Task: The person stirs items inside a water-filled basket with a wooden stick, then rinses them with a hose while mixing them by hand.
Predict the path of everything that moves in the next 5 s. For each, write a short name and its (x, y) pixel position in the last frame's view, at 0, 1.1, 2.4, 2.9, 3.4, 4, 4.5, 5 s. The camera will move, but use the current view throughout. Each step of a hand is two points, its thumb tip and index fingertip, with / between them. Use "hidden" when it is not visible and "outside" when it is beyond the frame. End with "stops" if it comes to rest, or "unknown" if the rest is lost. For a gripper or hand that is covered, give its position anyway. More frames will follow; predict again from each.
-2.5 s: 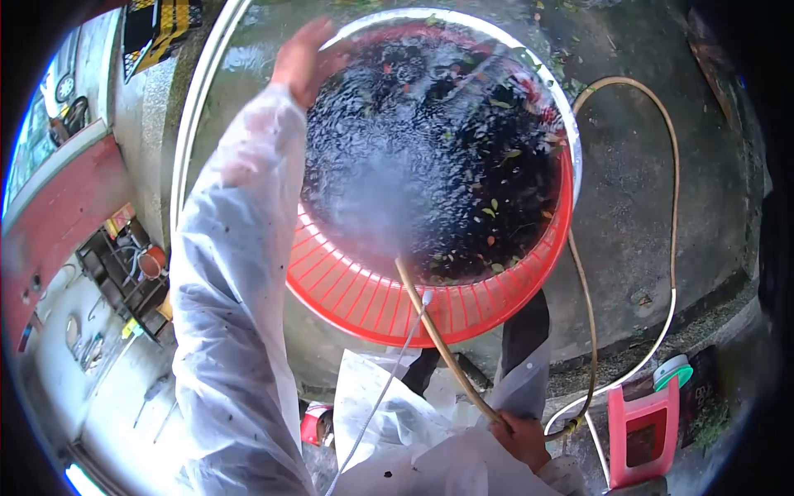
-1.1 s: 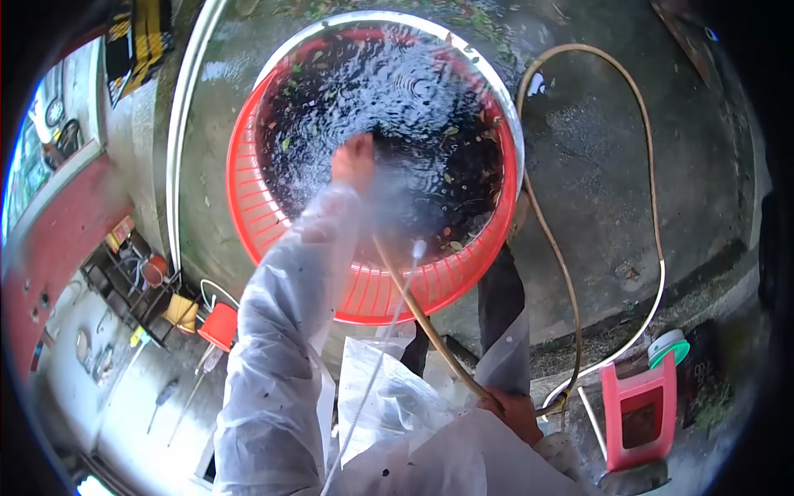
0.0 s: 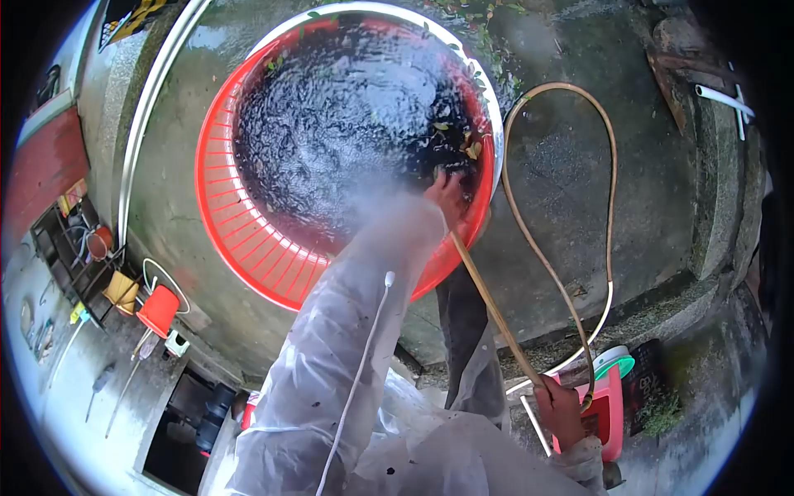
tan rubber water hose: (499, 319) (438, 325) (443, 320) (454, 307) (459, 299) (459, 318) (450, 292) (453, 288)
left hand: (456, 216)/(457, 202) (326, 221)/(320, 203) (432, 79)/(443, 58) outside (478, 33)/(463, 19) (550, 99)/(546, 59) (390, 35)/(366, 22) outside
right hand: (538, 390)/(539, 380) (482, 392)/(483, 382) (485, 386)/(488, 380) (499, 381)/(501, 375) (505, 377)/(508, 371) (499, 377)/(497, 369) (504, 373)/(503, 367) (507, 372)/(506, 365)

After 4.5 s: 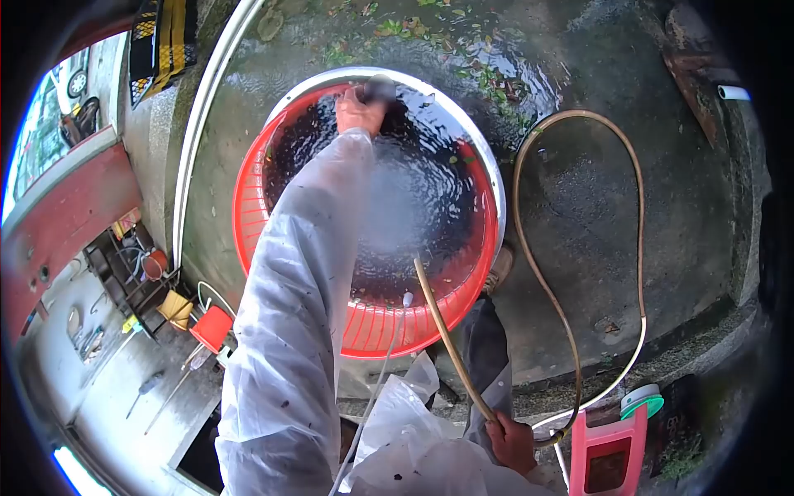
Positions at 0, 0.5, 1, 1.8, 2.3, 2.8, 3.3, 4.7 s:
tan rubber water hose: (449, 346) (451, 343) (462, 342) (432, 375) (399, 388) (396, 386) (351, 363) (372, 345)
left hand: (381, 101)/(358, 90) (413, 25)/(403, 23) (408, 50)/(401, 49) (402, 237)/(396, 226) (386, 276)/(391, 274) (364, 332)/(377, 330) (339, 333)/(341, 315) (363, 311)/(367, 293)
right hand: (490, 424)/(493, 417) (492, 424)/(495, 416) (501, 424)/(505, 414) (469, 445)/(472, 433) (415, 432)/(422, 423) (399, 307)/(407, 299) (326, 215)/(348, 184) (366, 211)/(379, 191)

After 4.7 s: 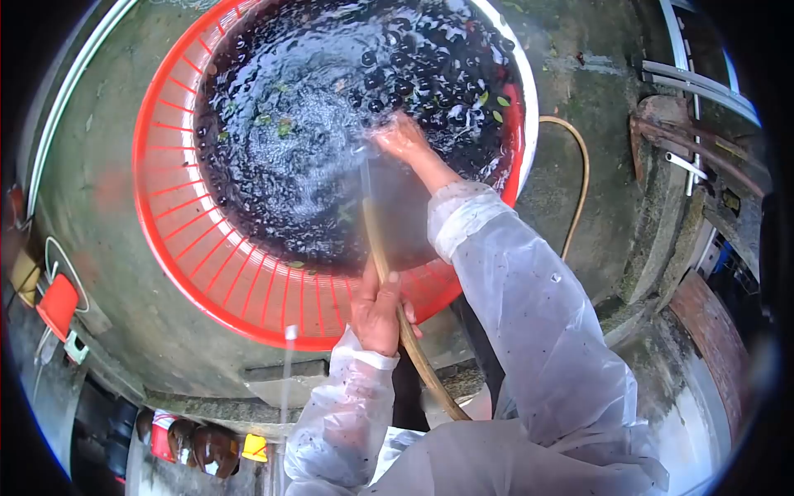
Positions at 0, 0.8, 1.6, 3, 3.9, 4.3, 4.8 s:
tan rubber water hose: (404, 330) (399, 335) (427, 336) (445, 343) (433, 385) (412, 404) (414, 397)
left hand: (392, 275)/(383, 246) (384, 282)/(369, 257) (409, 267)/(398, 240) (421, 278)/(409, 255) (400, 318)/(406, 315) (389, 342)/(387, 323) (400, 325)/(398, 307)
right hand: (364, 133)/(378, 117) (436, 153)/(431, 136) (512, 101)/(502, 77) (510, 174)/(507, 162) (476, 201)/(470, 190) (389, 275)/(382, 268) (505, 208)/(506, 197)

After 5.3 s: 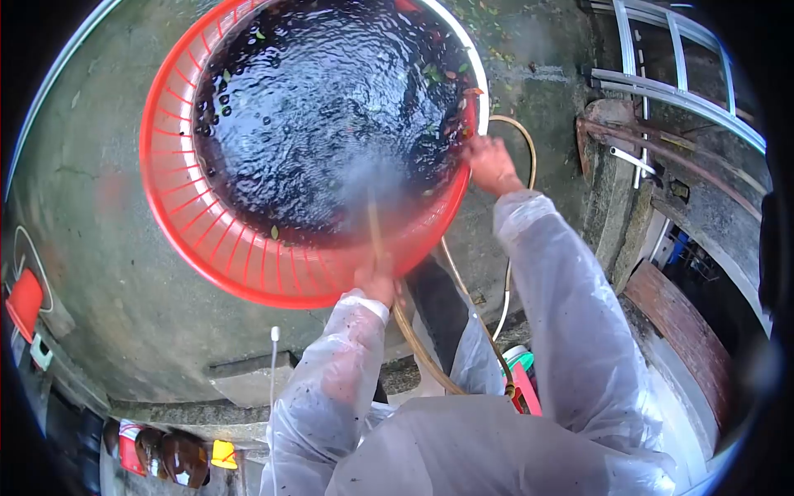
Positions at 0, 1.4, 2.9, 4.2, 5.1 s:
tan rubber water hose: (399, 317) (454, 267) (378, 305) (361, 247) (398, 218)
left hand: (385, 253)/(386, 250) (440, 210)/(425, 199) (340, 233)/(340, 231) (266, 55)/(238, 36) (343, 146)/(335, 137)
right hand: (473, 163)/(469, 154) (479, 70)/(470, 45) (344, 234)/(335, 224) (329, 200)/(329, 178) (376, 165)/(370, 150)

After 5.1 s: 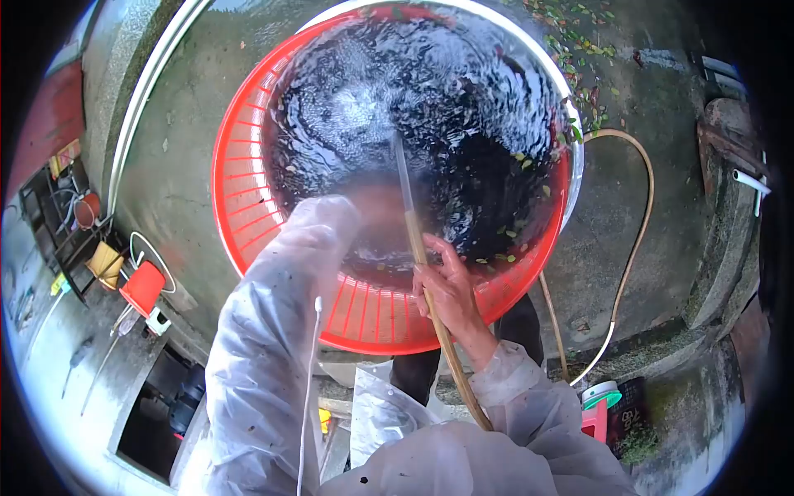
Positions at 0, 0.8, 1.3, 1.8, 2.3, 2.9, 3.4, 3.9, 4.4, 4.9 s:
tan rubber water hose: (437, 322) (443, 327) (456, 315) (457, 323) (473, 315) (484, 307) (481, 317) (464, 323) (456, 319) (439, 337)
left hand: (408, 215)/(405, 198) (359, 88)/(353, 97) (410, 146)/(411, 151) (357, 178)/(352, 176) (364, 50)/(348, 54) (435, 113)/(424, 117) (438, 201)/(428, 200) (302, 139)/(297, 134) (337, 120)/(328, 122) (390, 192)/(383, 182)
right hand: (418, 267)/(420, 240) (423, 285)/(425, 259) (443, 271)/(446, 246) (440, 274)/(444, 249) (457, 272)/(460, 247) (472, 264)/(473, 242) (468, 267)/(468, 245) (448, 278)/(448, 255) (441, 283)/(442, 259) (423, 303)/(425, 276)

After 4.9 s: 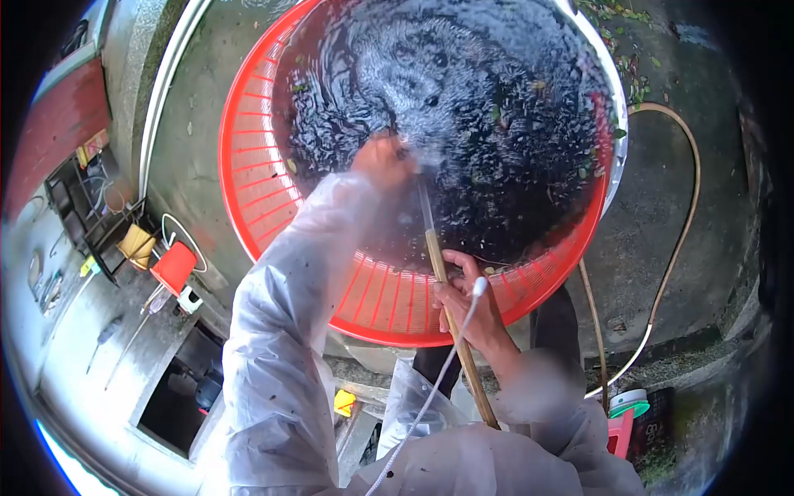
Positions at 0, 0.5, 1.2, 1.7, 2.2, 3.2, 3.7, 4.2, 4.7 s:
tan rubber water hose: (455, 330) (447, 334) (462, 324) (465, 326) (428, 353) (446, 371) (478, 379) (514, 376) (497, 395)
left hand: (409, 163)/(402, 153) (315, 153)/(310, 147) (407, 76)/(388, 69) (448, 154)/(431, 148) (362, 249)/(374, 237) (439, 163)/(424, 127) (562, 220)/(573, 185) (538, 214)/(523, 215) (481, 235)/(470, 216)
right hand: (438, 288)/(444, 257) (425, 292)/(428, 263) (441, 278)/(446, 249) (447, 279)/(453, 252) (404, 311)/(404, 284) (416, 313)/(414, 290) (444, 305)/(444, 303) (510, 320)/(514, 291) (483, 330)/(485, 298)

